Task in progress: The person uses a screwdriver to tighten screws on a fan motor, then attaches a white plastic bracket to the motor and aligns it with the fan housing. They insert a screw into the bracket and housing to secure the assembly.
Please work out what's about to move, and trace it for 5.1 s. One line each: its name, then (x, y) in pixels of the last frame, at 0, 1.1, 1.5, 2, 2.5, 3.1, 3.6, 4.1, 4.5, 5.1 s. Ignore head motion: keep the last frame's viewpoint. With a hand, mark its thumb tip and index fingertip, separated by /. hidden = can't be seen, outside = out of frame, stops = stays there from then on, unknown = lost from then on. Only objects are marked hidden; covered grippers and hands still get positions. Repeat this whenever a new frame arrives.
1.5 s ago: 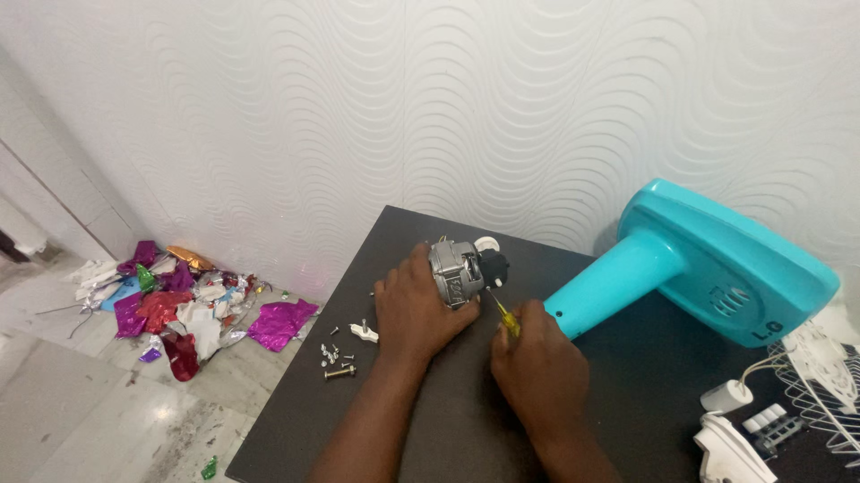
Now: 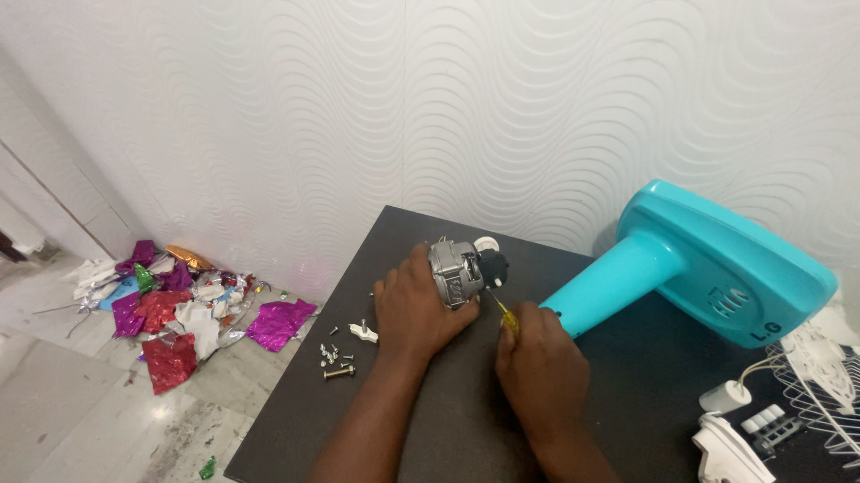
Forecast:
right hand: (504, 322)/(520, 319) (504, 319)/(524, 321) (505, 323)/(524, 321) (503, 320)/(523, 327) (507, 328)/(523, 325) (510, 324)/(518, 311) (509, 316)/(524, 341) (505, 328)/(514, 308) stops

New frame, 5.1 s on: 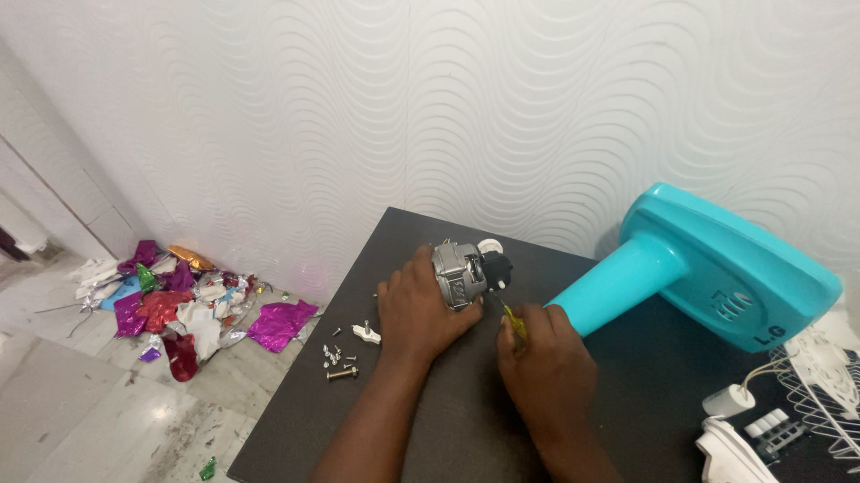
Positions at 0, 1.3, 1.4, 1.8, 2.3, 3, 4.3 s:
right hand: (505, 321)/(519, 315) (508, 325)/(516, 307) (507, 332)/(517, 311) (507, 332)/(513, 313) (509, 318)/(527, 335) (505, 328)/(510, 312) (502, 322)/(514, 316)

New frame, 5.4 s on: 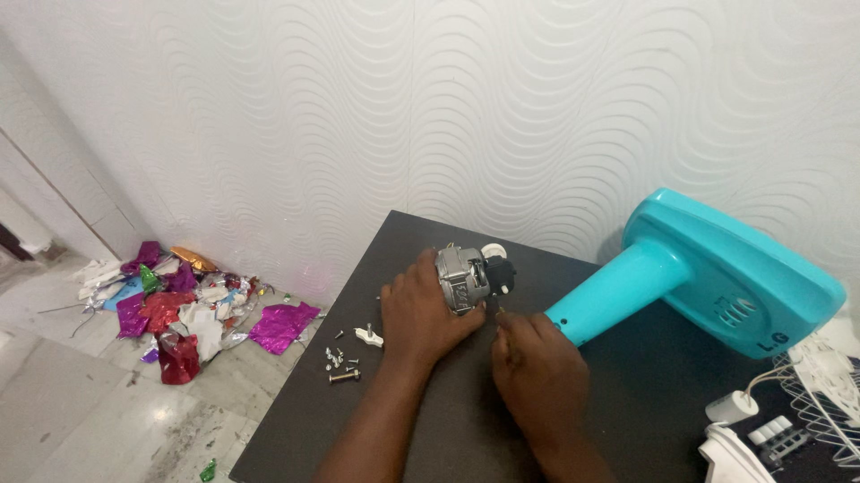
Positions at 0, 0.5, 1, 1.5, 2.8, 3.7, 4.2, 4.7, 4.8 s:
right hand: (499, 336)/(505, 321) (503, 324)/(517, 325) (503, 339)/(506, 320) (500, 338)/(501, 320) (502, 330)/(519, 321) (520, 315)/(536, 353) (501, 332)/(514, 318) (511, 316)/(537, 351) (503, 322)/(527, 340)

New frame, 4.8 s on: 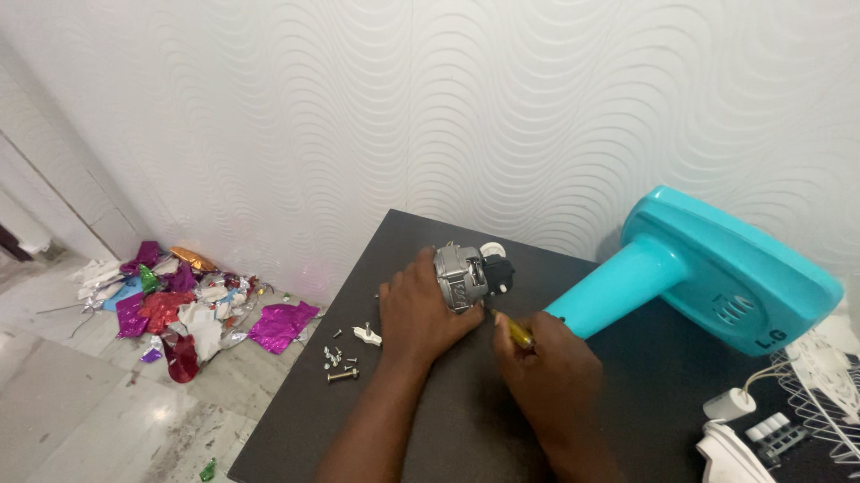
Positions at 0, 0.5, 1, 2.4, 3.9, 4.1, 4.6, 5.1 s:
right hand: (502, 320)/(526, 338) (511, 325)/(523, 313) (504, 328)/(520, 318) (506, 319)/(535, 352) (505, 318)/(530, 343) (506, 318)/(531, 336) (499, 333)/(516, 314) (500, 325)/(517, 316)

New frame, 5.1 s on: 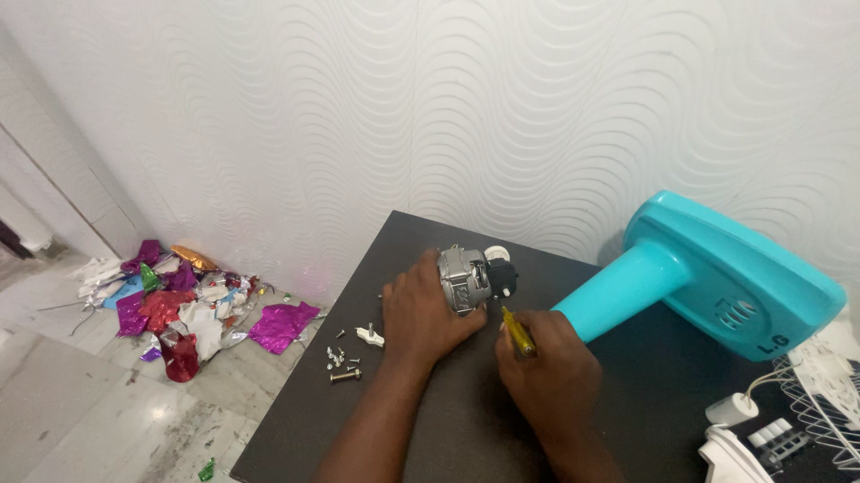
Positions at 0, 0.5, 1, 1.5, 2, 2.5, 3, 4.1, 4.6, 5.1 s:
right hand: (503, 328)/(520, 319) (503, 333)/(521, 323) (507, 324)/(529, 345) (503, 333)/(522, 327) (501, 337)/(516, 322) (506, 325)/(530, 343) (503, 337)/(519, 326) (501, 340)/(514, 318) (503, 327)/(524, 332) (503, 329)/(521, 325)

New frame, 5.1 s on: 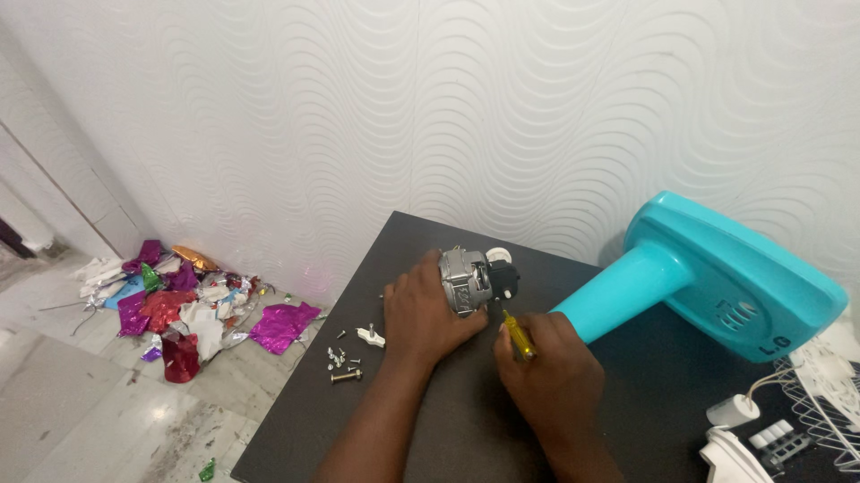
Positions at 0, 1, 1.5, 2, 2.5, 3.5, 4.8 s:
right hand: (503, 329)/(522, 326) (507, 325)/(530, 341) (501, 329)/(525, 340) (502, 328)/(522, 332) (499, 335)/(516, 327) (505, 329)/(524, 334) (518, 317)/(538, 330)

